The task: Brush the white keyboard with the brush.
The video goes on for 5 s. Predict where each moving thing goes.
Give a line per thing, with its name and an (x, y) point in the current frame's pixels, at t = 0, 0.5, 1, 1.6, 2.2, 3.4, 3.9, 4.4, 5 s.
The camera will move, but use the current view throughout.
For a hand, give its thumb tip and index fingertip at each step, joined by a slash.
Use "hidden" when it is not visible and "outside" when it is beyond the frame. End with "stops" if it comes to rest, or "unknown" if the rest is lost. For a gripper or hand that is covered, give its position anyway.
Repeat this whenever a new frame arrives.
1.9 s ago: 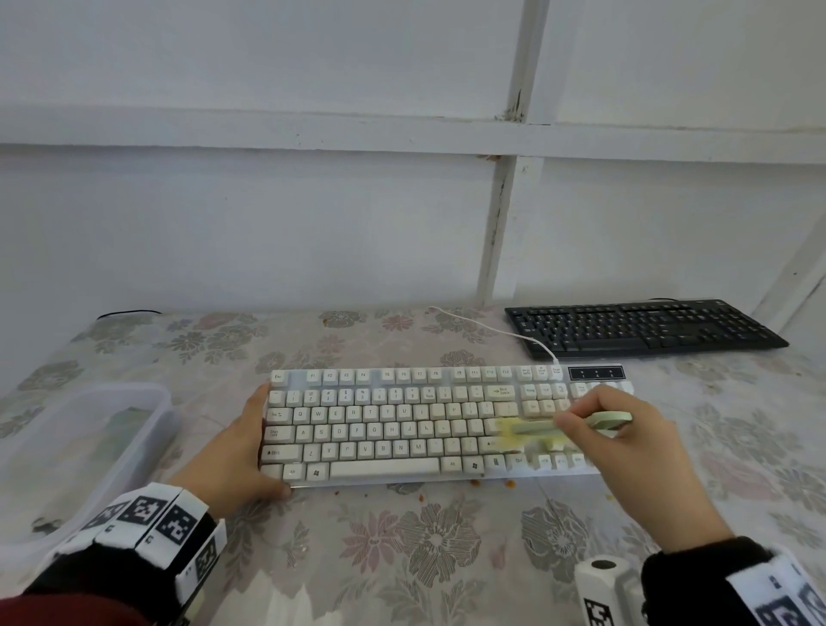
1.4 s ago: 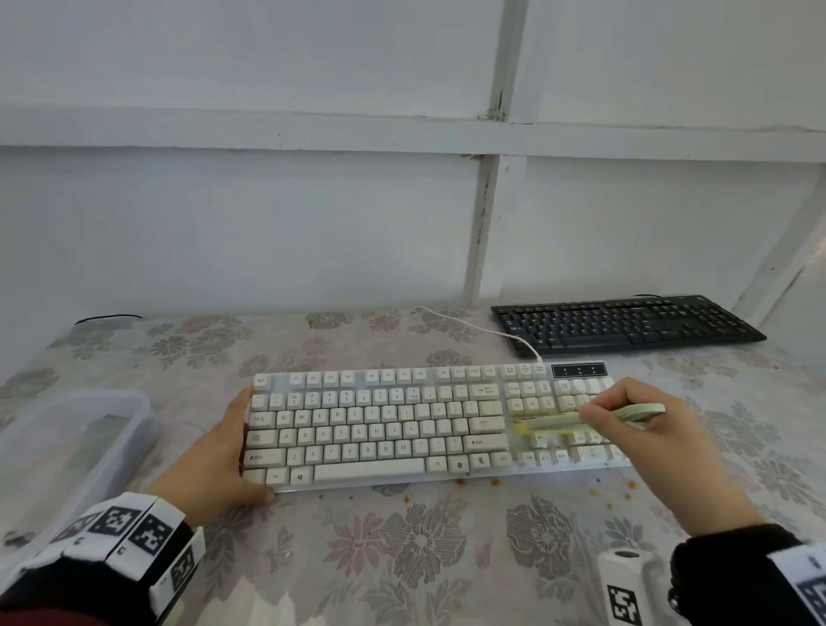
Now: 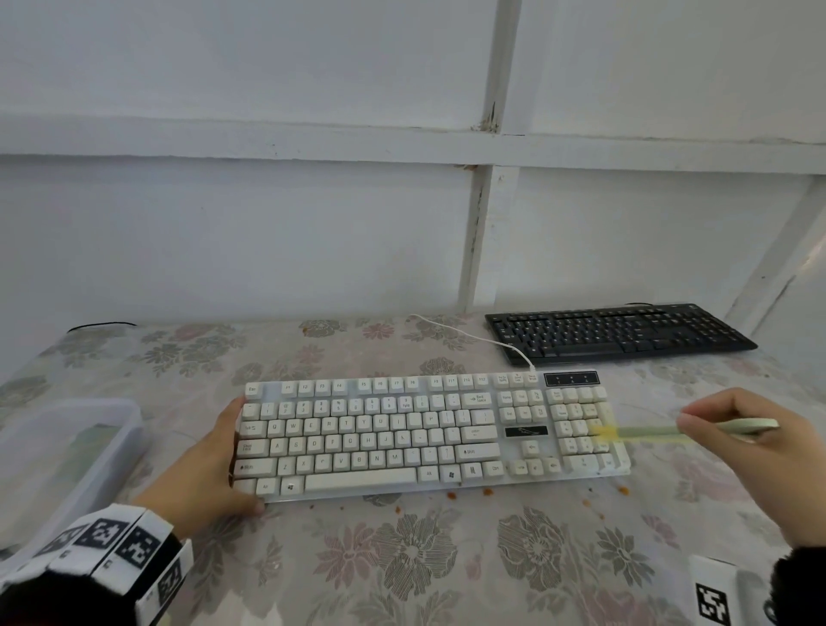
green hand brush with yellow bristles: (671, 432) (469, 421) (251, 477) (276, 478) (391, 465) (519, 463) (577, 455) (632, 444) (669, 452)
left hand: (267, 503)/(263, 396) (267, 505)/(261, 392) (269, 481)/(256, 400) (277, 493)/(261, 387) (268, 504)/(260, 391) stops
right hand: (670, 412)/(678, 410) (464, 430)/(474, 439) (214, 473)/(253, 482) (256, 469)/(279, 480) (386, 457)/(399, 482) (524, 469)/(529, 476) (582, 450)/(589, 460) (624, 441)/(621, 431) (672, 442)/(675, 437)

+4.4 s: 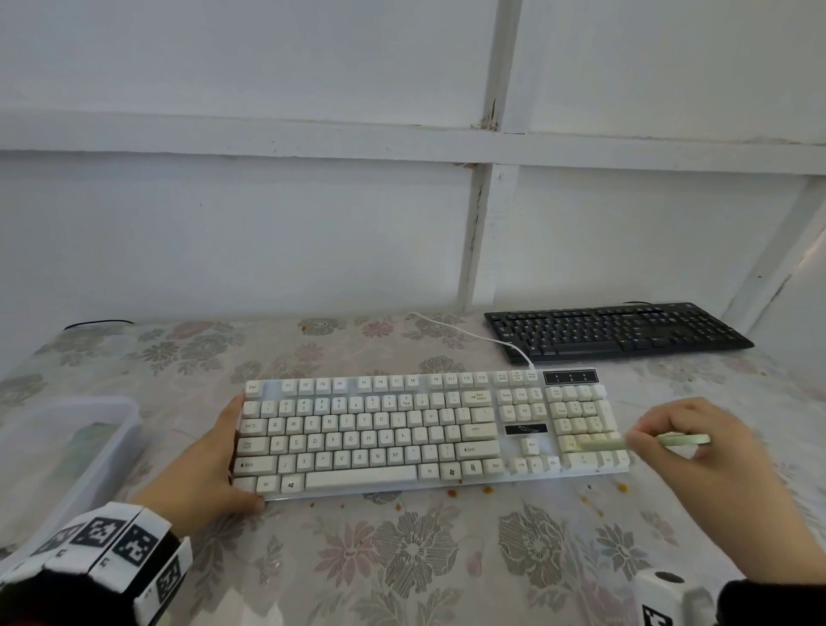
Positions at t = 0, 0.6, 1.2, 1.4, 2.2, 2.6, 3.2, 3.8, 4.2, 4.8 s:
green hand brush with yellow bristles: (632, 441) (669, 449) (297, 512) (273, 523) (378, 497) (412, 497) (507, 481) (569, 481) (628, 476) (643, 464)
left hand: (270, 502)/(262, 388) (268, 502)/(261, 389) (284, 504)/(273, 389) (295, 499)/(278, 387) (269, 504)/(266, 390) stops
right hand: (624, 439)/(622, 428) (671, 439)/(675, 434) (279, 547)/(285, 508) (248, 555)/(264, 528) (374, 497)/(369, 504) (406, 504)/(406, 507) (507, 490)/(502, 476) (571, 489)/(565, 483) (622, 482)/(618, 466) (642, 457)/(643, 461)

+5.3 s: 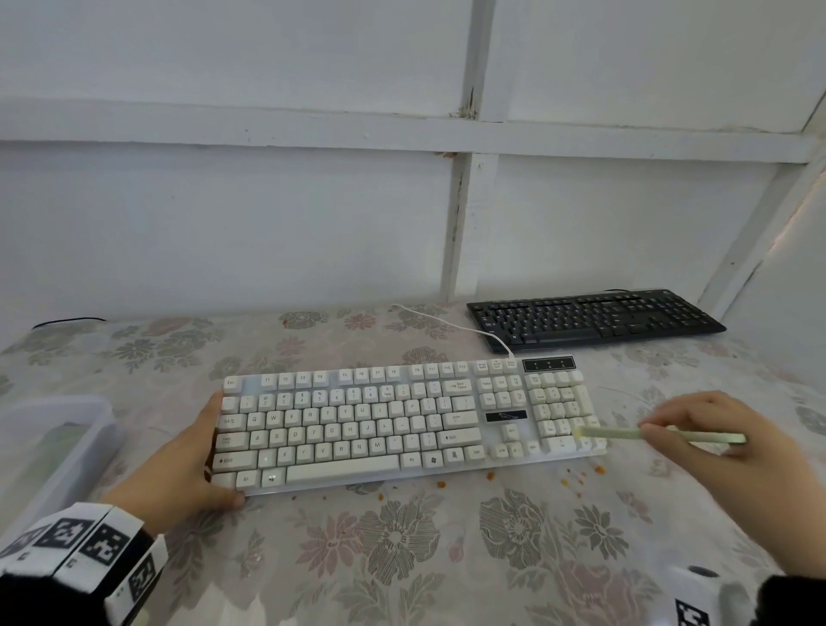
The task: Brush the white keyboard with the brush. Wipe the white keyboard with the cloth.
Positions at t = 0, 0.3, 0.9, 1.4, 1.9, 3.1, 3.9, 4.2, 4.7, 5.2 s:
green hand brush with yellow bristles: (645, 435) (530, 441) (549, 488) (633, 483) (710, 479) (638, 417) (278, 389) outside outside outside
left hand: (250, 499)/(246, 387) (252, 495)/(249, 389) (250, 498)/(251, 390) (248, 497)/(247, 387) (247, 498)/(245, 401) (282, 471)/(248, 399) outside/(9, 350) outside outside outside
right hand: (640, 437)/(638, 430) (527, 435)/(522, 439) (529, 428)/(584, 473) (608, 433)/(647, 486) (763, 443)/(715, 426) (627, 429)/(624, 410) (310, 353)/(328, 348) (64, 321)/(81, 318) outside (10, 418)/(68, 391)

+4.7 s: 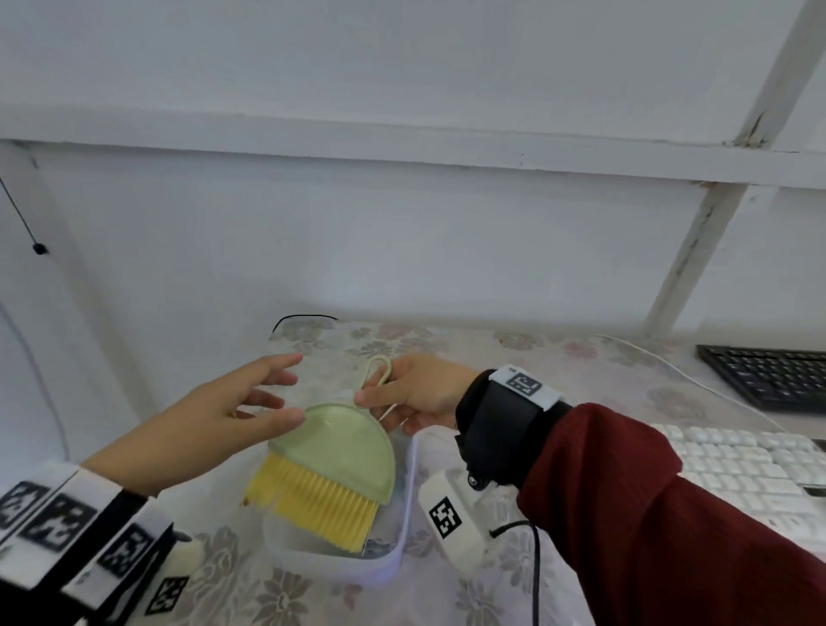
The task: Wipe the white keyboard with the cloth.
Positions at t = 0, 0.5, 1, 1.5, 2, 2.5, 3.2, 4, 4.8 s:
green hand brush with yellow bristles: (328, 466) (320, 477) (319, 479) (323, 482) (326, 487) (358, 483) stops
grey cleaning cloth: (398, 484) (398, 484) (398, 484) (392, 442) (447, 407) (604, 436) outside (590, 425) (541, 423)
left hand: (297, 423)/(313, 354) (310, 436)/(339, 383) (310, 437)/(336, 412) (314, 438)/(340, 413) (322, 439)/(346, 416) (448, 412)/(468, 386) (607, 490)/(560, 414) (584, 523)/(531, 403) (593, 530)/(533, 413)
right hand: (354, 402)/(367, 400) (358, 409)/(379, 388) (372, 446)/(391, 408) (405, 382)/(401, 378) (468, 344)/(445, 334) (607, 377)/(603, 374) (795, 441)/(769, 422) (555, 409)/(547, 398) (519, 403)/(514, 403)

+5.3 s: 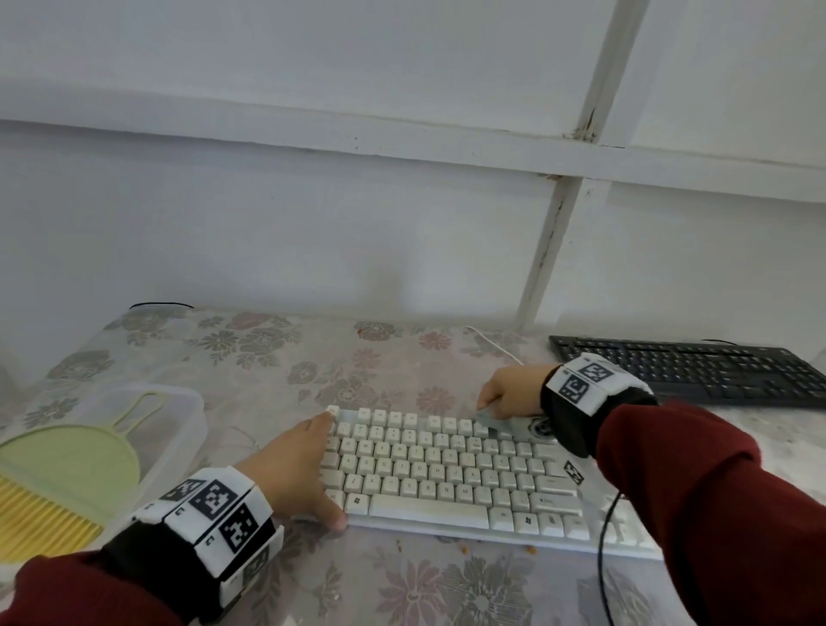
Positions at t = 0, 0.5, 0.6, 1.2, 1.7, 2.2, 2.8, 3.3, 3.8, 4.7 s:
grey cleaning cloth: (506, 425) (593, 430) (574, 414) (359, 417) (524, 427) (615, 407) (656, 428) (508, 420) (348, 411) (352, 422)
left hand: (355, 519)/(338, 405) (355, 522)/(339, 413) (355, 522)/(339, 416) (351, 529)/(330, 423) (353, 532)/(331, 421) (351, 535)/(329, 425) (354, 531)/(331, 421) (352, 532)/(329, 425) (348, 532)/(321, 435) (347, 532)/(322, 440)
right hand: (489, 408)/(480, 408) (575, 418)/(565, 419) (559, 399)/(547, 403) (362, 396)/(347, 401) (514, 407)/(492, 411) (597, 394)/(585, 400) (641, 413)/(636, 411) (630, 399)/(630, 396) (339, 395)/(326, 396) (336, 407)/(338, 406)

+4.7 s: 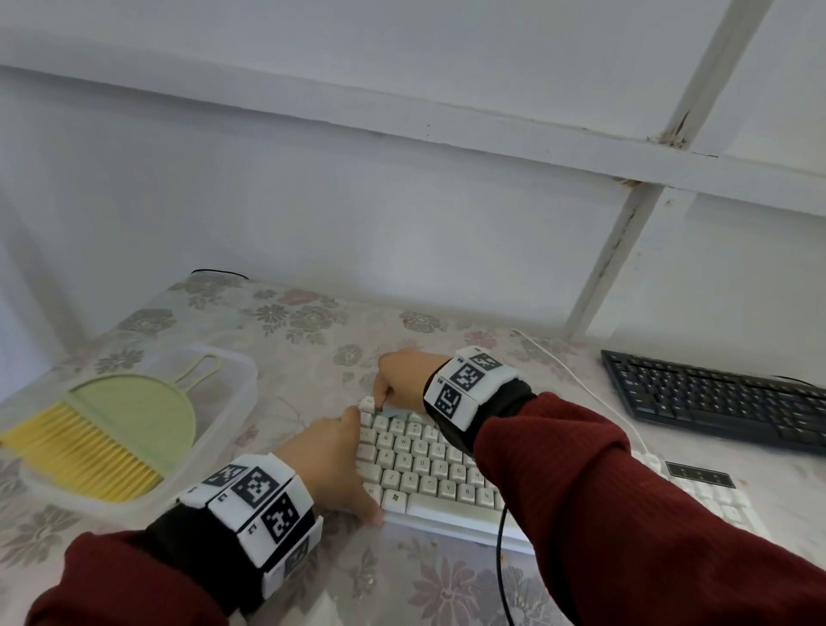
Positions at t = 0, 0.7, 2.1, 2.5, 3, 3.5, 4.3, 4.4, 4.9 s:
grey cleaning cloth: (395, 410) (427, 416) (502, 428) (554, 427) (550, 442) (570, 435) (462, 407) (395, 408) (408, 419)
left hand: (385, 519)/(366, 424) (387, 519)/(372, 408) (387, 521)/(370, 412) (387, 522)/(372, 410) (388, 521)/(371, 409) (388, 520)/(371, 409) (385, 519)/(368, 418) (382, 520)/(366, 427) (386, 518)/(373, 421)
right hand: (382, 394)/(382, 393) (426, 398)/(407, 402) (491, 414)/(480, 410) (545, 417)/(533, 413) (546, 420)/(531, 432) (558, 414)/(543, 417) (426, 377)/(425, 381) (379, 388)/(378, 396) (408, 404)/(415, 409)

